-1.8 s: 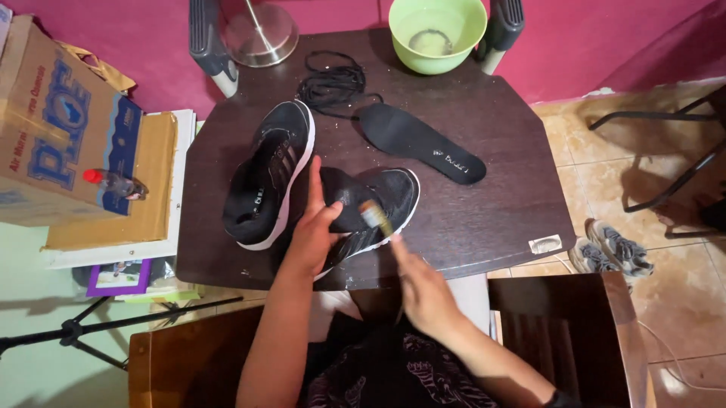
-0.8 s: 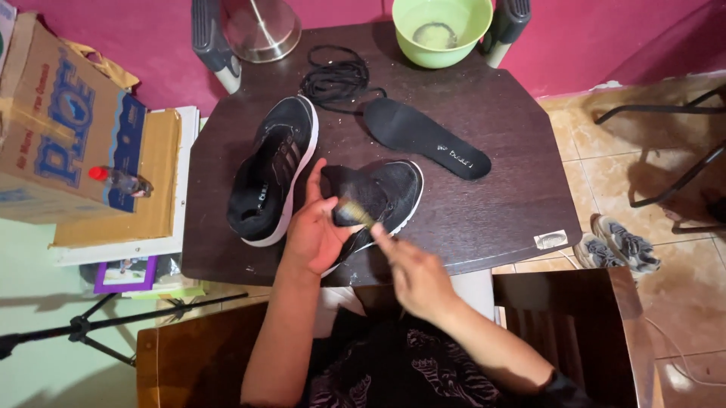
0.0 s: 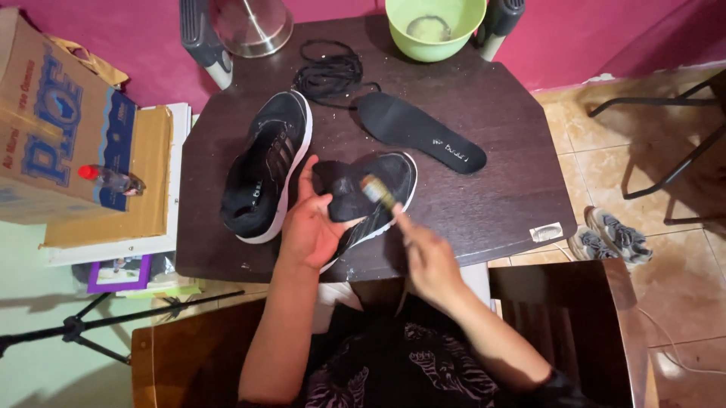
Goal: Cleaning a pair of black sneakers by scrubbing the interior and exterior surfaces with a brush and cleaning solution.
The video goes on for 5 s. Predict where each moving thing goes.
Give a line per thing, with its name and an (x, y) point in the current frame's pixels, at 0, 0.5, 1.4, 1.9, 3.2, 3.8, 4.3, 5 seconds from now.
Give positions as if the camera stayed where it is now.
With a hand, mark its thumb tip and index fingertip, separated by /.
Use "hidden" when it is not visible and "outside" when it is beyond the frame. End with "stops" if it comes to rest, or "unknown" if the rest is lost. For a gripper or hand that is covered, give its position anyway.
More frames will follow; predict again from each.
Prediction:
yellow-handled brush: (391, 203) (403, 195) (404, 198) (375, 221) (406, 188) (398, 185) (395, 184) (406, 199)
left hand: (330, 197)/(315, 157) (330, 193)/(311, 151) (329, 193)/(312, 147) (338, 190)/(321, 147) (348, 204)/(329, 159) (366, 209)/(335, 161) (373, 219)/(343, 165) (388, 238)/(359, 183)
right hand: (411, 246)/(395, 223) (418, 240)/(405, 216) (420, 236)/(408, 212) (417, 245)/(392, 224) (430, 231)/(412, 200) (426, 232)/(403, 198) (422, 231)/(398, 199) (439, 236)/(415, 205)

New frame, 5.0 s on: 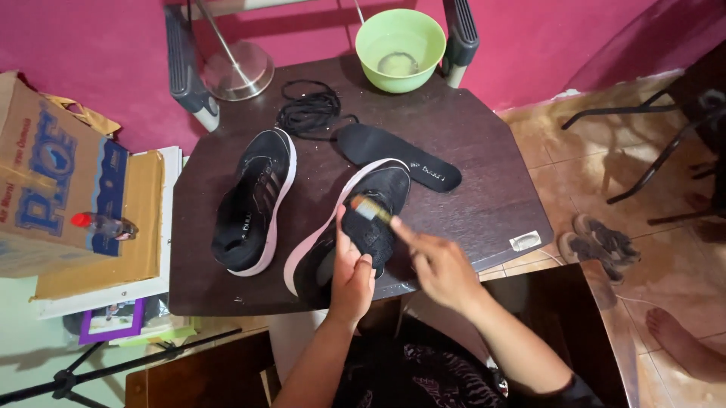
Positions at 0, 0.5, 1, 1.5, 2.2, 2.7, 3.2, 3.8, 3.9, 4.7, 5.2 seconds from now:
yellow-handled brush: (386, 218) (392, 206) (397, 201) (404, 206) (387, 224) (382, 255) (398, 242) (390, 229) (395, 209) (373, 220) (390, 205)
left hand: (372, 256)/(340, 206) (375, 257)/(344, 207) (376, 259)/(348, 211) (378, 260)/(349, 210) (379, 258)/(353, 209) (372, 257)/(343, 204) (368, 259)/(337, 195) (363, 228)/(322, 197) (361, 229)/(322, 199) (367, 239)/(315, 198) (370, 242)/(321, 199)
right hand: (421, 250)/(394, 223) (420, 247)/(395, 223) (425, 241)/(401, 221) (431, 243)/(409, 230) (415, 259)/(401, 260) (414, 272)/(412, 284) (423, 270)/(405, 249) (422, 259)/(399, 238) (422, 252)/(398, 225) (408, 242)/(382, 219) (419, 244)/(398, 217)

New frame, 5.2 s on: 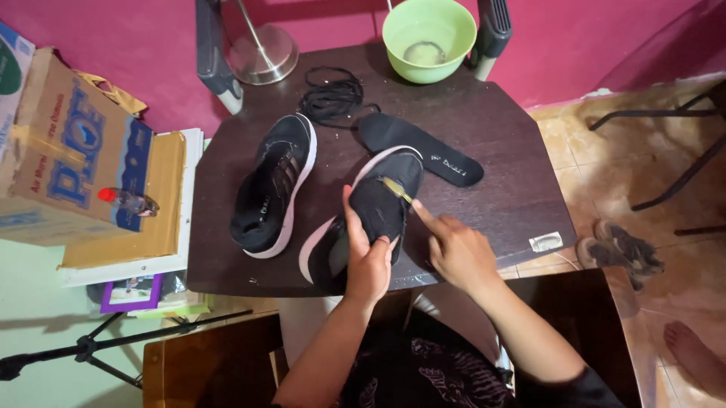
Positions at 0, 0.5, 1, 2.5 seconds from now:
yellow-handled brush: (408, 198) (415, 204) (409, 201) (303, 154)
left hand: (386, 235)/(340, 189) (375, 230)/(329, 180) (375, 228)/(328, 178) (391, 266)/(387, 220)
right hand: (436, 240)/(416, 211) (443, 247)/(423, 216) (433, 242)/(415, 212) (335, 175)/(328, 171)

